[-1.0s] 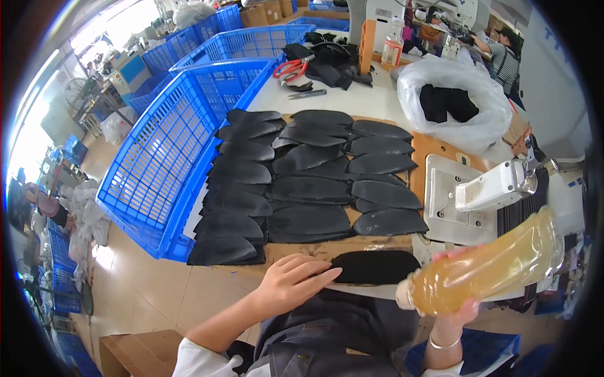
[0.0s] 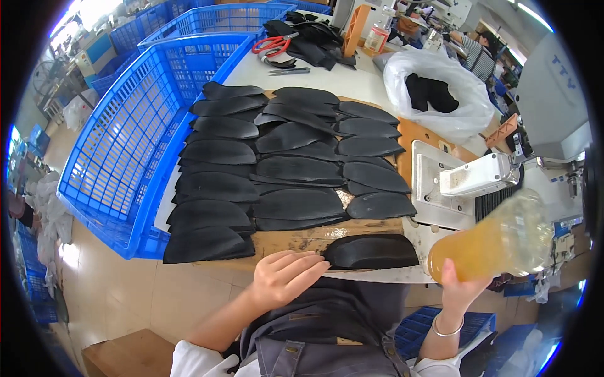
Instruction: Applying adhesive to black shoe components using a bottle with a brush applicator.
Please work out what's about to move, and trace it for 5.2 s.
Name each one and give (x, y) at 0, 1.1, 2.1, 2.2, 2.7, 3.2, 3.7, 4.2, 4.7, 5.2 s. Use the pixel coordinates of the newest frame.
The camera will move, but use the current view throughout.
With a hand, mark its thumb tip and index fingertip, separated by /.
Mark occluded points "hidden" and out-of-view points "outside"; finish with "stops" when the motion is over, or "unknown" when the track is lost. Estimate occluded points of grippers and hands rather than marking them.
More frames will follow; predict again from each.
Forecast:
clear bottle of yellow adhesive with brush tip: (491, 245) (479, 262) (475, 259) (474, 258) (476, 263) (477, 260) (442, 234) (468, 239) (418, 270) (499, 272)
black oval shoe piece: (372, 252) (382, 253) (329, 188) (277, 131) (305, 136) (295, 144) stops
left hand: (316, 273)/(324, 262) (396, 278)/(415, 249) (319, 163)/(313, 161) (274, 117)/(267, 121) (310, 158)/(309, 148) (329, 209)/(327, 194) (317, 270)/(324, 261) (318, 268)/(323, 262) (317, 268)/(324, 261) (348, 276)/(345, 265)
right hand: (440, 262)/(472, 231) (487, 272)/(474, 245) unknown

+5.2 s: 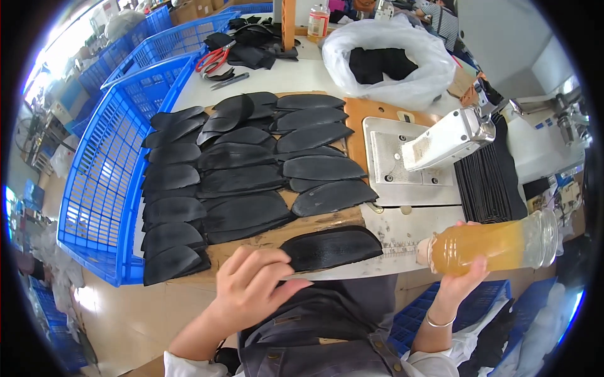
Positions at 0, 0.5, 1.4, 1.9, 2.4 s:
clear bottle of yellow adhesive with brush tip: (489, 247) (461, 240) (421, 233) (432, 237) (437, 236)
black oval shoe piece: (331, 248) (331, 249) (281, 223) (254, 187) (251, 193)
left hand: (299, 279)/(287, 270) (354, 278)/(365, 245) (274, 223)/(258, 223) (266, 200)/(259, 196) (258, 229)/(247, 214)
right hand: (477, 254)/(483, 223) (471, 257)/(453, 220) (445, 242)/(404, 215) (460, 245)/(420, 220) (461, 250)/(427, 218)

